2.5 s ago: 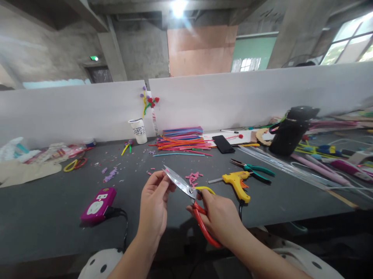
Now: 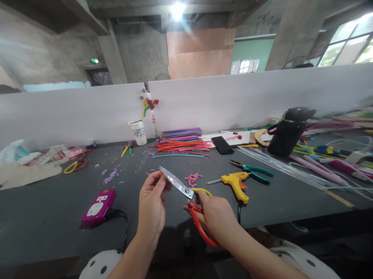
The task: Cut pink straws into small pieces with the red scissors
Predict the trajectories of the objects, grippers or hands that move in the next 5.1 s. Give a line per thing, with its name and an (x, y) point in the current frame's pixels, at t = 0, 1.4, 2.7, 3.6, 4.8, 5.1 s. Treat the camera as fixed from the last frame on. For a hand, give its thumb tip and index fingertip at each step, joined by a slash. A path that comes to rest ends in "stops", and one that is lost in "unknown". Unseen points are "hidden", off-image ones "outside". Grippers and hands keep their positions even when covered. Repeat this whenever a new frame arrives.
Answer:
scissors with red and yellow handles: (189, 195) (203, 184) (195, 196) (209, 180) (194, 199) (195, 198)
small pink straw piece: (164, 174) (183, 183) (169, 178) (195, 192) (170, 177) (169, 177)
left hand: (165, 178)/(166, 175) (185, 187)/(184, 188) (170, 179)/(171, 177) (194, 193)/(194, 195) (171, 179)/(172, 179) (170, 180)/(171, 179)
right hand: (186, 204)/(197, 203) (196, 197)/(202, 195) (192, 208)/(201, 204) (199, 190)/(202, 194) (194, 210)/(201, 208) (193, 208)/(202, 210)

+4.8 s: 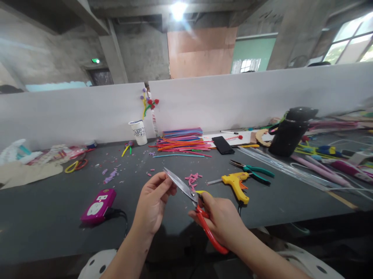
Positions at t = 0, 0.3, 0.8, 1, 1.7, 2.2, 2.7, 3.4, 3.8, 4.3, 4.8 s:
scissors with red and yellow handles: (194, 199) (195, 198) (207, 178) (207, 183) (198, 195) (196, 196) (196, 196) (196, 195) (196, 196) (200, 195) (203, 182)
small pink straw piece: (170, 177) (168, 177) (200, 198) (200, 199) (172, 177) (168, 177) (168, 177) (167, 176) (166, 176) (170, 179) (196, 197)
left hand: (170, 179)/(172, 179) (170, 180)/(171, 179) (201, 200)/(204, 204) (199, 198)/(201, 203) (173, 179)/(173, 180) (170, 180)/(170, 181) (170, 180)/(170, 179) (169, 178)/(169, 178) (169, 179)/(169, 181) (171, 180)/(171, 180) (195, 202)/(199, 203)
right hand: (194, 210)/(200, 209) (193, 208)/(202, 210) (200, 192)/(201, 194) (201, 197)/(203, 199) (195, 210)/(201, 201) (195, 210)/(203, 203) (195, 208)/(204, 204) (194, 210)/(203, 202) (195, 207)/(204, 203) (194, 204)/(205, 208) (196, 195)/(199, 195)

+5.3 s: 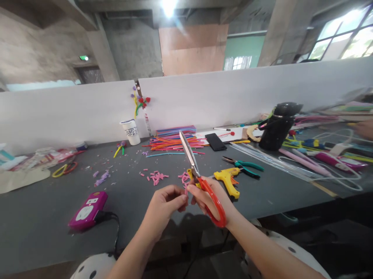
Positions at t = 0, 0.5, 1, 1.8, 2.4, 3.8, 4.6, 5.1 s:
scissors with red and yellow handles: (198, 176) (188, 199) (188, 199) (192, 180) (197, 176) (186, 197) stops
small pink straw piece: (186, 191) (161, 179) (162, 180) (186, 193) (188, 196) (159, 179) (156, 178) (155, 177)
left hand: (187, 196)/(187, 198) (164, 182)/(163, 186) (163, 182)/(164, 184) (184, 199)/(188, 201) (187, 197)/(188, 199) (160, 181)/(160, 182) (158, 180)/(158, 181) (158, 180)/(158, 179)
right hand: (188, 187)/(190, 191) (184, 216)/(193, 207) (185, 213)/(194, 210) (184, 192)/(188, 192) (188, 188)/(189, 192) (183, 208)/(193, 205) stops

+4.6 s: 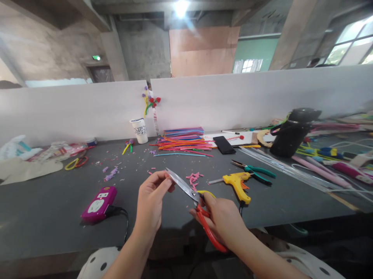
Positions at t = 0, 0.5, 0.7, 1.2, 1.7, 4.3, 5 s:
scissors with red and yellow handles: (195, 197) (195, 196) (199, 195) (209, 171) (213, 166) (218, 164) (201, 173)
left hand: (171, 179)/(171, 180) (171, 179)/(171, 178) (171, 178)/(171, 179) (184, 188)/(185, 191) (194, 202)/(190, 191) (208, 206)/(216, 205) (175, 176)/(177, 178)
right hand: (193, 208)/(202, 207) (194, 207)/(203, 205) (195, 205)/(204, 206) (204, 175)/(210, 182) (207, 170)/(211, 178) (218, 171)/(220, 172) (198, 181)/(208, 181)

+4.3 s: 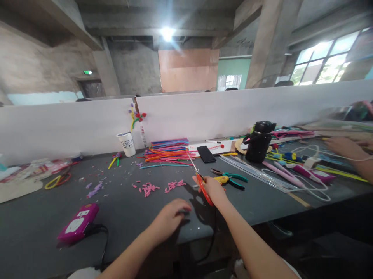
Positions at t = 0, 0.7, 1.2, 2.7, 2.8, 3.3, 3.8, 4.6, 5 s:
scissors with red and yellow handles: (198, 174) (181, 183) (182, 181) (178, 189) (176, 195) (173, 198) (173, 201) (180, 192) (175, 201)
small pink straw piece: hidden hidden (164, 192) (162, 190) (157, 187) (149, 183) stops
left hand: (185, 214)/(192, 213) (159, 188)/(161, 190) (164, 190)/(163, 190) (164, 192)/(164, 195) (159, 190)/(160, 192) (151, 187)/(153, 188) stops
right hand: (197, 180)/(200, 180) (178, 191)/(188, 190) (178, 191)/(177, 200) (173, 203)/(178, 199) (173, 208)/(177, 201) (172, 214)/(178, 206) (172, 216)/(178, 208) (175, 204)/(176, 204) (174, 217)/(181, 212)

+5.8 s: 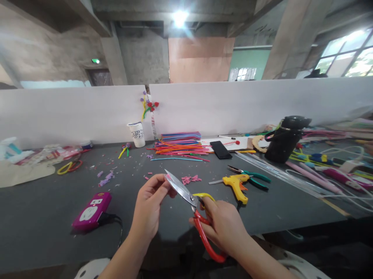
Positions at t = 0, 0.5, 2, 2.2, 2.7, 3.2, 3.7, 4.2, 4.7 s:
scissors with red and yellow handles: (194, 201) (193, 201) (209, 180) (210, 177) (206, 186) (195, 201) (194, 202) (195, 203) (208, 183)
small pink straw piece: (168, 178) (168, 179) (191, 198) (198, 203) (199, 201) (168, 178) (168, 178) (168, 179) (189, 193)
left hand: (170, 182)/(171, 185) (169, 183)/(170, 183) (191, 199)/(192, 204) (200, 207)/(200, 212) (200, 203)/(197, 207) (169, 182)/(171, 183) (170, 181)/(172, 185) (169, 181)/(172, 183) (190, 195)/(191, 201)
right hand: (193, 217)/(201, 210) (192, 217)/(201, 210) (200, 195)/(202, 201) (200, 195)/(199, 199) (198, 200)/(203, 202) (190, 222)/(200, 208) (191, 221)/(200, 212) (191, 216)/(201, 214) (197, 196)/(199, 201)

